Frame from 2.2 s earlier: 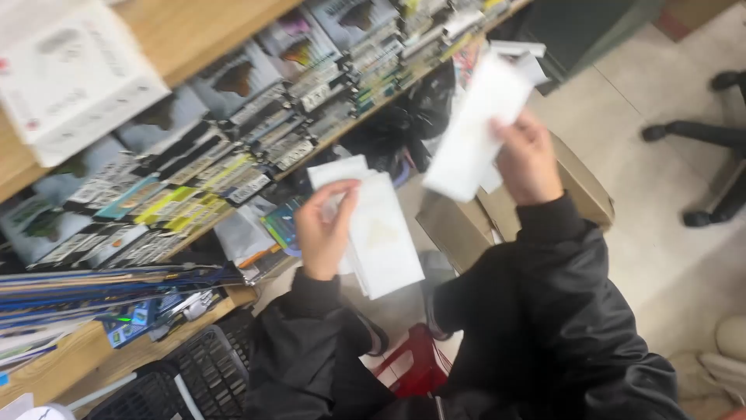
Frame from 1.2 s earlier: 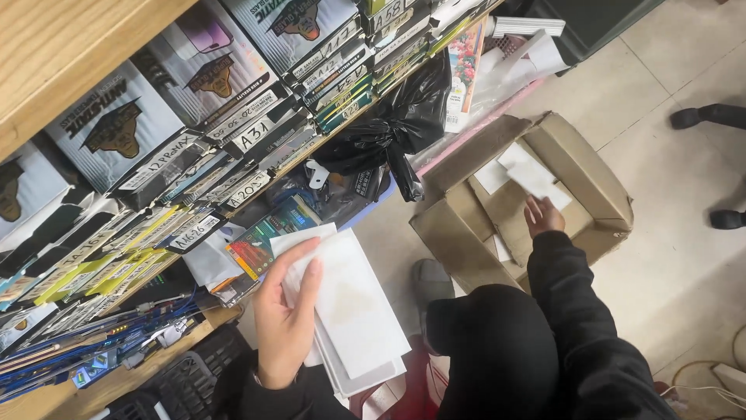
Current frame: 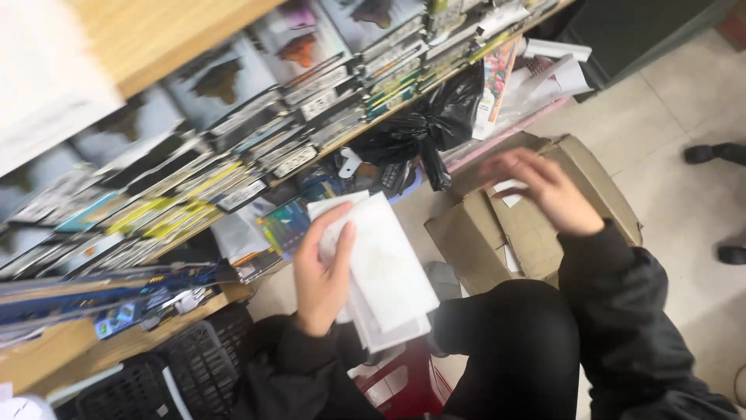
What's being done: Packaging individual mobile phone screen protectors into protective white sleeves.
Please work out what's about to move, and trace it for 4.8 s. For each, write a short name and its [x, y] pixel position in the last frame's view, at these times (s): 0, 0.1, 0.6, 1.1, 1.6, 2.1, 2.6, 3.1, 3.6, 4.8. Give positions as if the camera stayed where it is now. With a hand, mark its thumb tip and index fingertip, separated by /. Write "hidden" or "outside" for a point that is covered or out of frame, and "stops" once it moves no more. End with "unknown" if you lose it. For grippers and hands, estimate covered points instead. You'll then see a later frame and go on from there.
stack of white sleeves: [371, 278] [366, 274] [327, 265] [334, 263] [323, 262] [319, 257] [346, 278] [365, 279] [365, 276] [373, 292]
screen protector with gold logo: [387, 261] [381, 259] [326, 253] [331, 249] [332, 235] [371, 209] [365, 256] [388, 263] [391, 261] [415, 210]
left hand: [351, 228]/[351, 205] [341, 229]/[338, 204] [296, 253]/[251, 217] [317, 245]/[274, 205] [304, 242]/[262, 202] [300, 241]/[314, 218] [374, 274]/[367, 254] [390, 282]/[383, 267] [392, 279]/[385, 260] [375, 274]/[382, 290]
right hand: [506, 155]/[484, 164] [447, 205]/[422, 209] [372, 239]/[369, 230] [381, 268]/[378, 231] [356, 236]/[366, 211] [393, 215]/[391, 205] [404, 210]/[400, 176] [416, 206]/[408, 215] [419, 199]/[409, 215] [449, 163]/[435, 160]

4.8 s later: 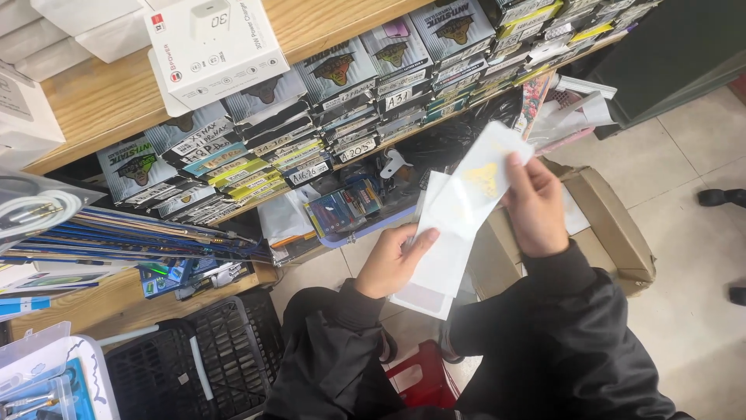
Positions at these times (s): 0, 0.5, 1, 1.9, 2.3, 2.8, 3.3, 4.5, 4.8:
stack of white sleeves: [435, 250] [429, 250] [418, 237] [430, 244] [423, 236] [428, 239] [433, 245] stops
screen protector with gold logo: [476, 187] [464, 187] [433, 172] [458, 185] [447, 174] [456, 179] [467, 190] [465, 188] [468, 195]
left hand: [441, 232]/[440, 252] [440, 228]/[436, 250] [415, 208]/[417, 232] [436, 217]/[429, 243] [424, 209]/[423, 237] [430, 217]/[427, 241] [440, 221]/[434, 241] [438, 222]/[431, 241] [443, 224]/[434, 249]
right hand: [507, 151]/[492, 151] [498, 162]/[509, 116] [449, 224]/[415, 201] [523, 171]/[515, 126] [457, 211]/[431, 172] [495, 187]/[439, 184] [531, 163]/[517, 121] [507, 174]/[445, 178] [529, 161]/[499, 123]

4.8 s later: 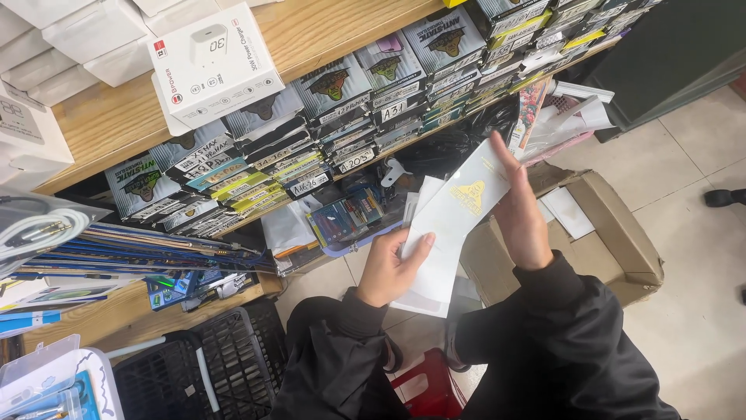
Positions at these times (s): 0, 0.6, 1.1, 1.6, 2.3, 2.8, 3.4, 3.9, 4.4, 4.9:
stack of white sleeves: [431, 252] [421, 246] [424, 248] [426, 249] [417, 242] [424, 249] [413, 239] [420, 244] [426, 249] [418, 243]
screen protector with gold logo: [463, 202] [444, 185] [452, 188] [456, 194] [437, 178] [454, 188] [429, 176] [444, 181] [456, 192] [441, 181]
left hand: [439, 231]/[432, 255] [424, 221]/[421, 243] [427, 227]/[424, 247] [434, 228]/[430, 249] [414, 219]/[416, 238] [430, 224]/[426, 249] [406, 213]/[412, 235] [417, 224]/[419, 246] [431, 228]/[427, 251] [410, 227]/[411, 244]
right hand: [520, 168]/[492, 131] [439, 228]/[409, 205] [479, 200]/[430, 207] [511, 180]/[497, 134] [440, 227]/[403, 217] [530, 172]/[480, 158] [437, 225]/[412, 199] [492, 190]/[446, 194] [522, 175]/[504, 133] [436, 230]/[402, 213]

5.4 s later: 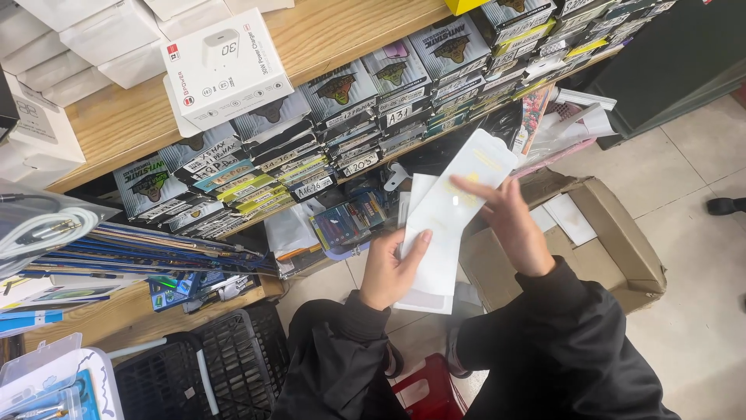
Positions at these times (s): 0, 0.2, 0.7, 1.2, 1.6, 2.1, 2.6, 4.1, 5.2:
screen protector with gold logo: [462, 192] [464, 202] [457, 191] [458, 194] [462, 197] [462, 201] [448, 190] [455, 187] [441, 183]
left hand: [435, 229]/[431, 251] [442, 233]/[436, 257] [430, 228]/[426, 250] [425, 234]/[423, 252] [439, 231]/[433, 248] [441, 232]/[433, 253] [421, 232]/[423, 250] [420, 233]/[419, 251] [417, 219]/[421, 241]
right hand: [520, 184]/[485, 156] [545, 173]/[499, 145] [470, 209]/[446, 174] [444, 229]/[407, 225] [515, 185]/[456, 183] [493, 188]/[479, 148] [436, 240]/[408, 225] [467, 220]/[419, 225] [452, 226]/[420, 198]

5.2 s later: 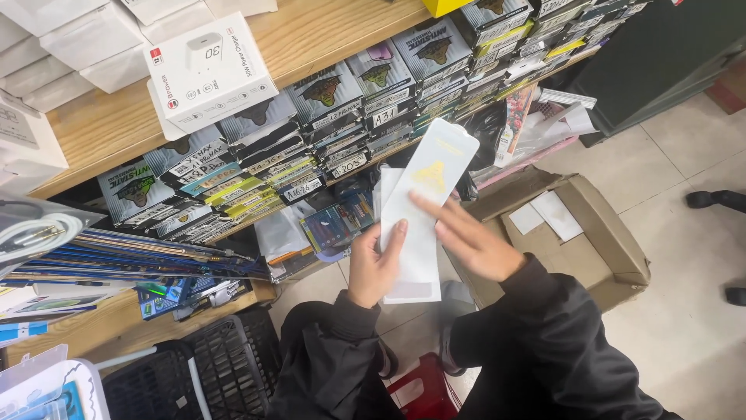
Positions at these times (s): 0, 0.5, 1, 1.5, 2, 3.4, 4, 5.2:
stack of white sleeves: [410, 243] [411, 245] [413, 245] [410, 243] [421, 251] [423, 254] [414, 248] [415, 245]
screen protector with gold logo: [429, 182] [435, 183] [437, 187] [430, 182] [449, 197] [455, 202] [442, 193] [438, 186]
left hand: [407, 218]/[411, 240] [409, 223]/[411, 242] [412, 221]/[414, 240] [405, 221]/[410, 237] [426, 231]/[422, 250] [429, 234]/[424, 252] [407, 234]/[409, 247] [409, 226]/[411, 245]
right hand: [440, 224]/[409, 197] [496, 196]/[441, 185] [468, 201]/[452, 153] [454, 213]/[402, 214] [521, 175]/[491, 140] [518, 178]/[488, 146] [427, 238]/[399, 226] [445, 216]/[419, 185]

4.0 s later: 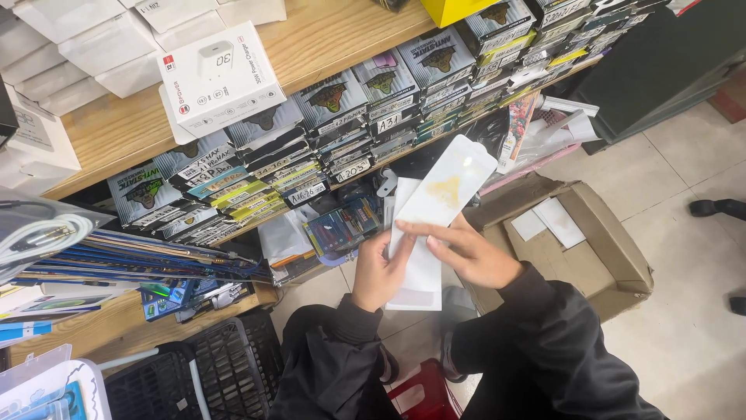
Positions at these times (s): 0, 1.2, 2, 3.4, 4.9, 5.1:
left hand: [408, 237]/[411, 250] [410, 229]/[412, 248] [424, 233]/[423, 254] stops
right hand: [428, 241]/[400, 229] [446, 219]/[420, 188] [528, 188]/[506, 146] [520, 188]/[481, 153] [516, 182]/[488, 148] [493, 186]/[476, 144]

